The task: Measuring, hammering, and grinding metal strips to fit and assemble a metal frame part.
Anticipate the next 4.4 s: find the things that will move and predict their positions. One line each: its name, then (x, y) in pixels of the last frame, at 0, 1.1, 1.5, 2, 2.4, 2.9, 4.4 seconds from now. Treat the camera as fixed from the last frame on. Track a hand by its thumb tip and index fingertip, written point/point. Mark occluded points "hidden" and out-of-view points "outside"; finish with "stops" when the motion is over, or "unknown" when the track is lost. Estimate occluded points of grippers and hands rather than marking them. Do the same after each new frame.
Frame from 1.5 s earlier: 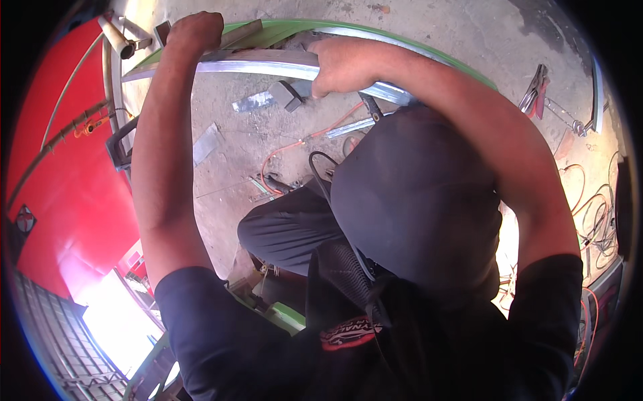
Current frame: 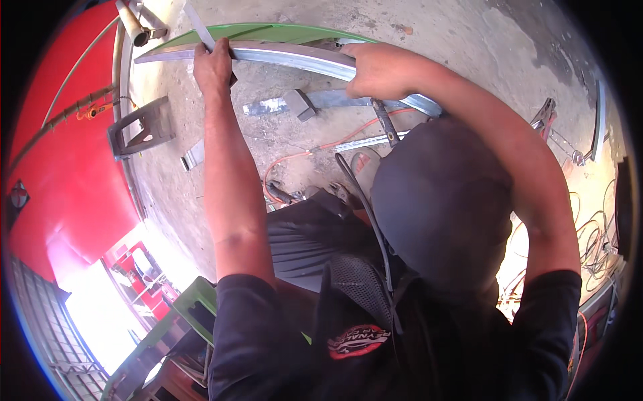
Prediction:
metal try square: (204, 35) (210, 29) (213, 32) (214, 32) (212, 34) (213, 31) (223, 31)
left hand: (224, 36)/(215, 43) (191, 29)/(193, 25) (192, 31)/(193, 24) (193, 33)/(189, 32) (189, 33)/(186, 33) (193, 25)/(195, 23) (201, 25)/(202, 25)
right hand: (356, 89)/(348, 57) (338, 95)/(349, 52) stops

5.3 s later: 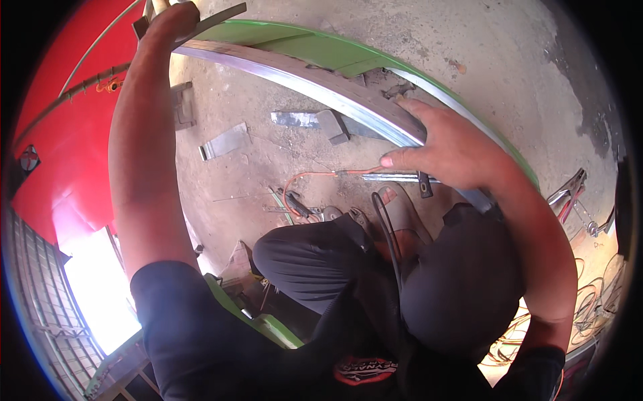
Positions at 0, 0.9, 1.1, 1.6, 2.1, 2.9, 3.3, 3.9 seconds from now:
green and silver metal door panel: (321, 72) (330, 73) (330, 77) (328, 77) (326, 77) (326, 73) (307, 61) (288, 26)
metal try square: (209, 23) (226, 32) (226, 31) (228, 31) (227, 31) (225, 29) (228, 118) (339, 134)
left hand: (186, 24)/(190, 19) (201, 32)/(202, 31) (199, 34)/(197, 34) (201, 30)/(205, 28) (200, 34)/(198, 34) (204, 24)/(209, 21) (230, 121)/(223, 120) (367, 132)/(345, 118)
right hand: (393, 159)/(407, 104) (401, 171)/(409, 111) (402, 172)/(409, 111) (405, 171)/(410, 110) (405, 170)/(407, 109) (400, 168)/(409, 111) (394, 152)/(403, 99) (502, 137)/(506, 86)

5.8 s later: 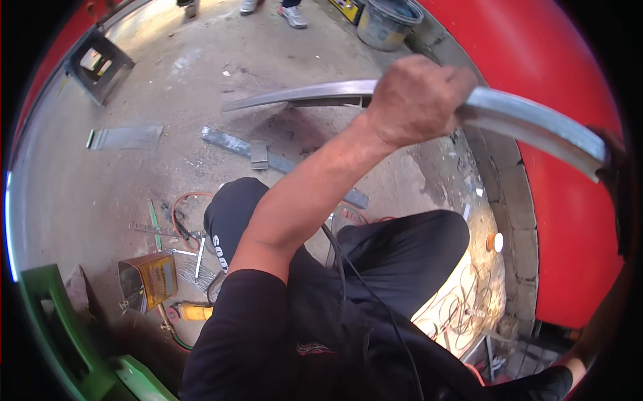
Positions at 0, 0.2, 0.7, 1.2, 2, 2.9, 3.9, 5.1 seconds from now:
green and silver metal door panel: (367, 95) (445, 89) (417, 88) (257, 28) (258, 124) (287, 162) (300, 172) (307, 189)
yellow-handled hammer: (316, 183) (316, 183) (316, 183) (316, 183) (316, 183) (316, 183) (312, 191) (265, 200)
left hand: (453, 108)/(445, 85) (489, 76)/(465, 48) (434, 52)/(408, 33) (297, 28)/(253, 8) (167, 122)/(170, 124) (226, 144)/(224, 147) (295, 204)/(295, 205) (229, 222)/(227, 216)

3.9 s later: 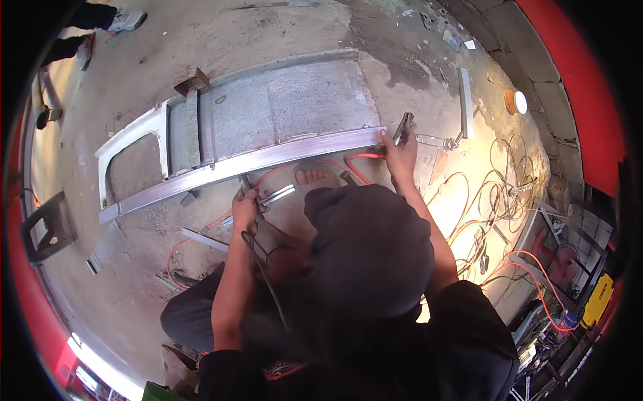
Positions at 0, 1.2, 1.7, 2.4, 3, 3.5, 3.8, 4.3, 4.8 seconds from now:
green and silver metal door panel: (251, 130) (267, 139) (268, 137) (243, 140) (255, 126) stops
yellow-handled hammer: (246, 187) (217, 219) (220, 234) (266, 224) stops
narrow metal strip: (278, 194) (278, 194) (278, 194) (278, 194) (264, 207) (234, 187) (273, 126) (328, 121) (331, 119)
left hand: (255, 186)/(258, 183) (202, 266)/(199, 257) (195, 278)/(196, 269) (240, 240)/(237, 223) (238, 223)/(239, 217) (190, 209)/(199, 201) (232, 144)/(238, 137) (291, 133)/(296, 126) (294, 132)/(299, 127)
right hand: (383, 129)/(406, 122) (404, 118)/(388, 119) (376, 128)/(363, 126) (374, 108)/(365, 109) (373, 127)/(361, 135) (552, 164)/(497, 191) (532, 154)/(494, 175) (507, 118)/(488, 144) (480, 83)/(478, 102)

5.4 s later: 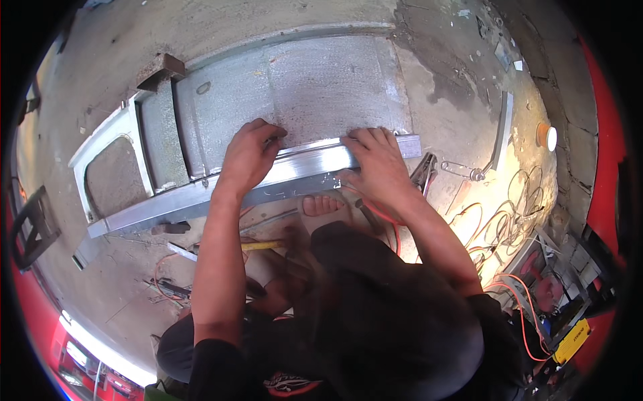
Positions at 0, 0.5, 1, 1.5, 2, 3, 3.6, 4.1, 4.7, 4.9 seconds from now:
narrow metal strip: (316, 146) (318, 146) (328, 145) (327, 146) (324, 148) (298, 150) (299, 152) (352, 140) stops
left hand: (276, 143)/(282, 132) (273, 155)/(278, 147) (295, 165)/(299, 151) (300, 171)/(299, 147) (335, 193)/(332, 166) (264, 155)/(262, 145) (181, 208)/(180, 191) (267, 160)/(267, 145) (275, 160)/(271, 149) (276, 159)/(274, 149)
right hand: (345, 170)/(346, 135) (350, 176)/(347, 138) (348, 176)/(347, 140) (346, 175)/(345, 138) (349, 173)/(347, 139) (304, 156)/(307, 149) (297, 152)/(309, 144) (292, 155)/(302, 143) stops

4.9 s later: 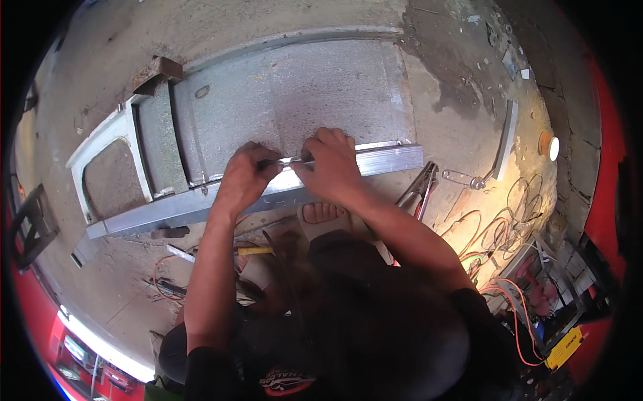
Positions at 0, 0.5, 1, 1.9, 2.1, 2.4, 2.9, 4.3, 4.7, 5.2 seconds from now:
narrow metal strip: (357, 148) (359, 148) (360, 147) (235, 17) (140, 45) (124, 166) (125, 334) (174, 363) (174, 354) (56, 295)
yellow angle grinder: hidden hidden hidden (240, 337) (240, 337) (240, 337) (246, 331) (82, 355) (82, 355) (98, 377)
left hand: (278, 166)/(275, 155) (281, 164)/(278, 154) (279, 165)/(278, 156) (133, 316)/(127, 307) (230, 325)/(228, 318) (264, 315)/(262, 313) (240, 314)/(242, 314) (65, 352)/(61, 323) (73, 340)/(67, 312) (118, 363)/(87, 343)
right hand: (295, 164)/(305, 154) (300, 161)/(310, 153) (300, 162)/(310, 153) (251, 17)/outside (148, 54)/(176, 19) (125, 194)/(141, 132) (136, 357)/(155, 324) (120, 357)/(144, 359) (124, 347)/(146, 352) (63, 320)/(76, 269)

